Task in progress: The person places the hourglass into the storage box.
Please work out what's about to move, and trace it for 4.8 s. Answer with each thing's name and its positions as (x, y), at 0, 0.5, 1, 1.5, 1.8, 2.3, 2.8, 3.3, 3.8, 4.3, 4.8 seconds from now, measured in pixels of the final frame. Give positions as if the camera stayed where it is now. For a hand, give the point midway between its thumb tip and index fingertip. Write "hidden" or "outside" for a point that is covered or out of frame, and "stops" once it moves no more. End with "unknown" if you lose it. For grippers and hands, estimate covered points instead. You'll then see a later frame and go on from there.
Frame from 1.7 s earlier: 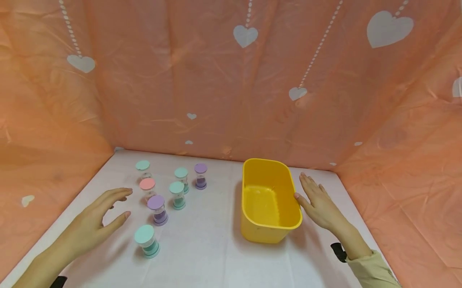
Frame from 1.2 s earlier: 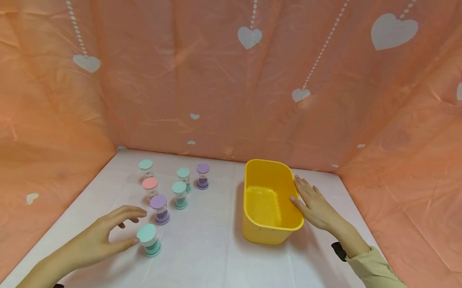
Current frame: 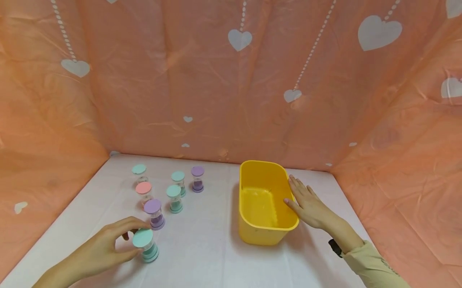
mint green hourglass: (147, 246) (158, 231) (187, 206) (219, 182) (237, 175) (262, 174) (269, 182) (270, 186) stops
left hand: (143, 241) (154, 226) (186, 201) (219, 177) (238, 169) (264, 168) (270, 177) (272, 182) (271, 183) (271, 179) (255, 171)

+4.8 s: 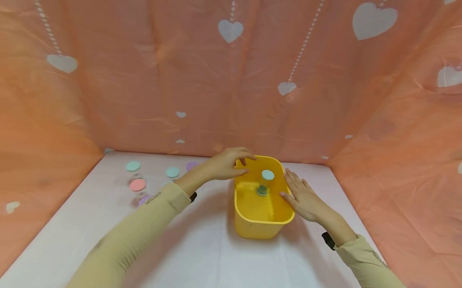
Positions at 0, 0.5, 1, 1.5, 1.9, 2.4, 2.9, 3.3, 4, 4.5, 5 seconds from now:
purple hourglass: (145, 201) (145, 201) (145, 201) (145, 201) (142, 211) (144, 213) (152, 215) (170, 205) (216, 178) (241, 166) (254, 169)
left hand: (250, 166) (202, 173) (158, 189) (146, 202) (147, 205) (149, 207) (156, 207) (173, 199) (215, 172) (241, 159) (255, 164)

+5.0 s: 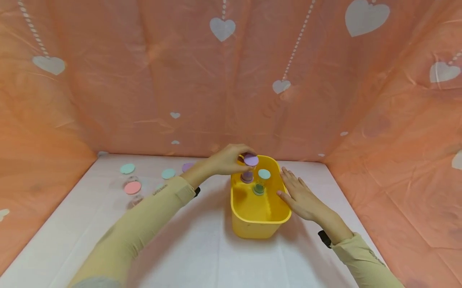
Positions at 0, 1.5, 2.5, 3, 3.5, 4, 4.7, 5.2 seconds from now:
purple hourglass: (249, 169) (248, 182) (245, 186) stops
left hand: (251, 163) (250, 180) (242, 165) (214, 158) (170, 162) (137, 178) (133, 189) (132, 188)

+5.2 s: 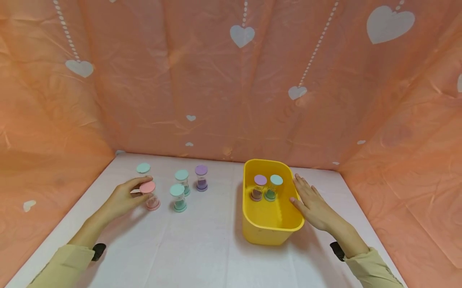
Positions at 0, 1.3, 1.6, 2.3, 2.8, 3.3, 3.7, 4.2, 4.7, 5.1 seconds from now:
pink hourglass: (150, 195) (180, 166) (202, 164) (255, 168) (273, 181) (280, 194) (280, 199) (277, 199) (276, 198) (273, 197)
left hand: (149, 187) (178, 158) (199, 155) (254, 159) (276, 174) (282, 189) (282, 194) (281, 195) (278, 194) (277, 192)

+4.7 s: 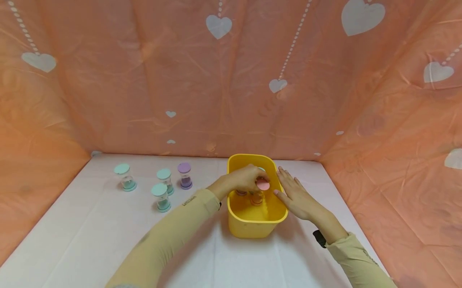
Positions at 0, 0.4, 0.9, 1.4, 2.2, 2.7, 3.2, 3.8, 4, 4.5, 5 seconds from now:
mint green hourglass: (161, 198) (161, 198) (161, 198) (161, 198) (161, 198) (160, 197) (160, 198) (165, 198) (168, 194) (184, 182) (205, 172)
left hand: (262, 188) (261, 186) (259, 179) (223, 166) (159, 179) (159, 190) (159, 191) (163, 189) (166, 185) (183, 173) (205, 162)

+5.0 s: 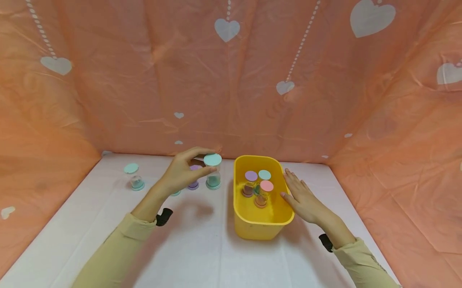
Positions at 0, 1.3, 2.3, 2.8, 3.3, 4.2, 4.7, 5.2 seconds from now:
mint green hourglass: (213, 171) (253, 184) (251, 194) stops
left hand: (213, 163) (254, 179) (252, 190) (252, 192) (251, 192) (241, 169) (192, 158) (145, 157)

